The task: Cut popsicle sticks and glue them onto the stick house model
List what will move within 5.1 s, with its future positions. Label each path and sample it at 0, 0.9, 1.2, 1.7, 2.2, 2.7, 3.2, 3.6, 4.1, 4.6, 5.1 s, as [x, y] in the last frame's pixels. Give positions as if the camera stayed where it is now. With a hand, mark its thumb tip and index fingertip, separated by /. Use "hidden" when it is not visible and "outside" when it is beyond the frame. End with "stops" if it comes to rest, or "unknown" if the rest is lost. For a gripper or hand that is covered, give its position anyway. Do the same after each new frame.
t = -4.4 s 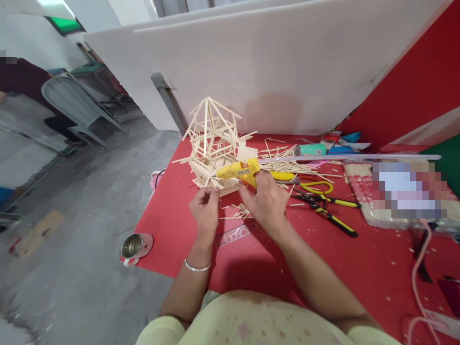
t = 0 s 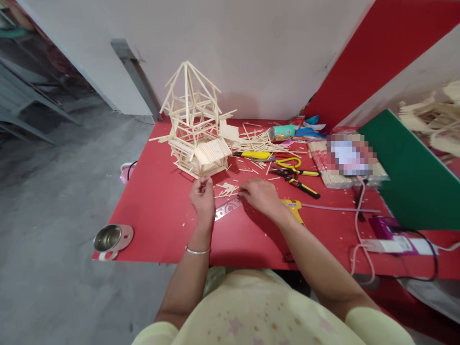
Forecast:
short wooden stick: [206, 181] hidden hidden hidden hidden [216, 180] [237, 157] [229, 144] stops
left hand: [210, 180]/[210, 179] [222, 192]/[224, 194] [232, 186]/[233, 187] [219, 193]/[222, 194] [212, 189]/[216, 188] [218, 180]/[219, 181] [236, 159]/[235, 162] [229, 146]/[230, 153] [231, 145]/[230, 148] [231, 144]/[229, 146] [230, 145]/[229, 149]
right hand: [242, 191]/[242, 192] [242, 184]/[240, 186] [245, 182]/[241, 180] [241, 196]/[239, 198] [233, 183]/[231, 184] [221, 180]/[222, 182] [242, 163]/[241, 165] [236, 149]/[235, 151] [234, 150]/[232, 152] stops

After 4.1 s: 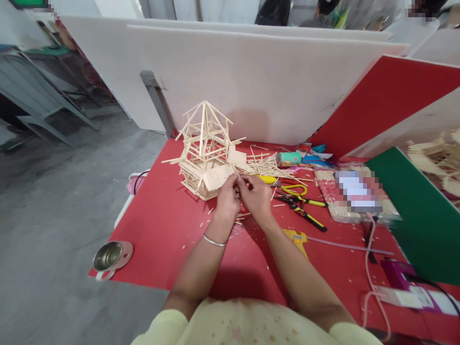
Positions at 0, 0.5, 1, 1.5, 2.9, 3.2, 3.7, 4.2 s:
short wooden stick: [236, 171] [235, 171] [236, 171] [238, 177] [221, 205] [228, 206] [236, 213] [235, 212]
short wooden stick: hidden hidden hidden hidden [277, 206] [276, 207] [239, 211] [237, 210]
left hand: [238, 173]/[237, 175] [238, 172]/[236, 173] [237, 173]/[236, 176] [240, 173]/[236, 176] [221, 208]/[222, 210] [232, 209]/[229, 211] [239, 215]/[236, 214] [239, 219]/[237, 216]
right hand: [241, 178]/[238, 179] [240, 182]/[238, 178] [240, 181]/[238, 178] [253, 188]/[249, 184] [281, 209]/[281, 208] [281, 207]/[281, 208] [239, 212]/[237, 214] [238, 212]/[236, 212]

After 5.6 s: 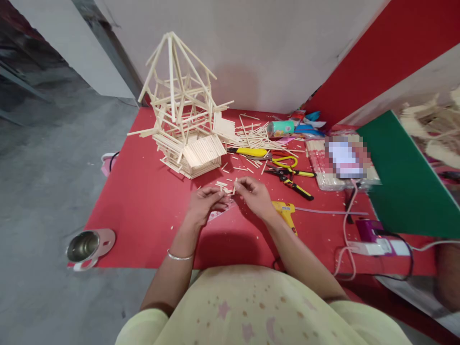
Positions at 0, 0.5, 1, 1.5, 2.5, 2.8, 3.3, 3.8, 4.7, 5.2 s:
short wooden stick: [221, 191] [202, 179] [219, 193] [194, 177] [204, 182] [206, 183] [193, 177] [170, 177] [196, 177] [205, 181]
short wooden stick: [234, 186] [254, 183] [256, 184] [256, 184] hidden hidden hidden hidden hidden hidden
left hand: [225, 193]/[223, 192] [208, 183]/[204, 182] [222, 194]/[220, 193] [199, 181]/[195, 179] [206, 185]/[206, 184] [208, 187]/[208, 185] [196, 181]/[193, 179] [176, 178]/[175, 179] [200, 181]/[196, 180] [209, 183]/[208, 183]
right hand: [237, 184]/[235, 187] [254, 183]/[258, 184] [217, 182]/[214, 178] [283, 168]/[282, 165] [238, 187]/[235, 188] [232, 190]/[232, 190] [253, 179]/[251, 181] [240, 193]/[239, 195] [244, 188]/[245, 189] [241, 169]/[242, 168]

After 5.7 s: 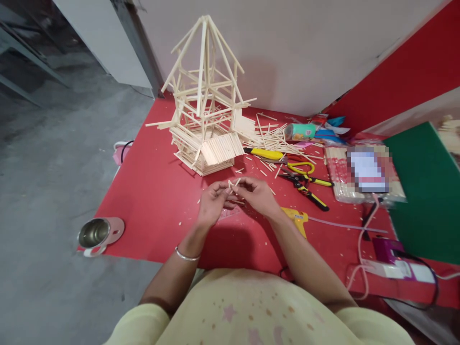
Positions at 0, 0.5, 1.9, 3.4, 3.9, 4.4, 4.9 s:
black and yellow cutters: [303, 184] [303, 184] [316, 190] [272, 197] [273, 197] [277, 212] [277, 229]
short wooden stick: [230, 186] [234, 189] [257, 186] hidden hidden hidden hidden
short wooden stick: [236, 184] [237, 186] [261, 186] hidden hidden hidden hidden
left hand: [234, 189]/[231, 187] [238, 194]/[237, 191] [267, 193]/[256, 180] [263, 194]/[258, 193] [264, 193]/[259, 190] [276, 190]/[271, 199] [281, 203]/[273, 220]
right hand: [234, 188]/[231, 184] [238, 188]/[231, 185] [316, 198]/[323, 188] [277, 211]/[279, 187] [276, 210]/[276, 190] [271, 229]/[265, 223] [270, 247]/[260, 231]

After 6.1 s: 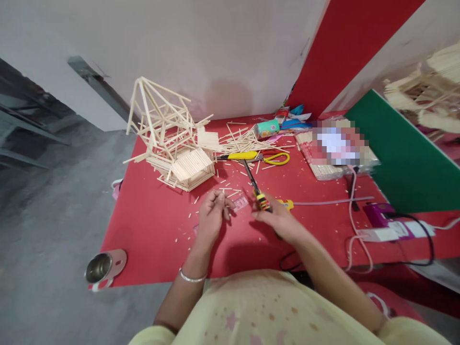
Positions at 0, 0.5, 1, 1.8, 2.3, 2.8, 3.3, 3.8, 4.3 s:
black and yellow cutters: [261, 197] [273, 173] stops
short wooden stick: hidden [226, 190] [218, 177] [215, 163] [206, 156] stops
left hand: [224, 193]/[226, 199] [231, 191]/[226, 193] [217, 176]/[217, 183] [222, 177]/[224, 186] [208, 158]/[208, 158] [210, 154]/[207, 154] [207, 153]/[205, 154] [207, 153]/[205, 153] [211, 155]/[210, 156]
right hand: [253, 212]/[250, 202] [263, 186]/[266, 177] [227, 187]/[222, 191] [222, 171]/[220, 174] [214, 163]/[212, 166] [214, 160]/[212, 165] [215, 164]/[209, 164] [215, 164]/[207, 162] [215, 163]/[212, 164]

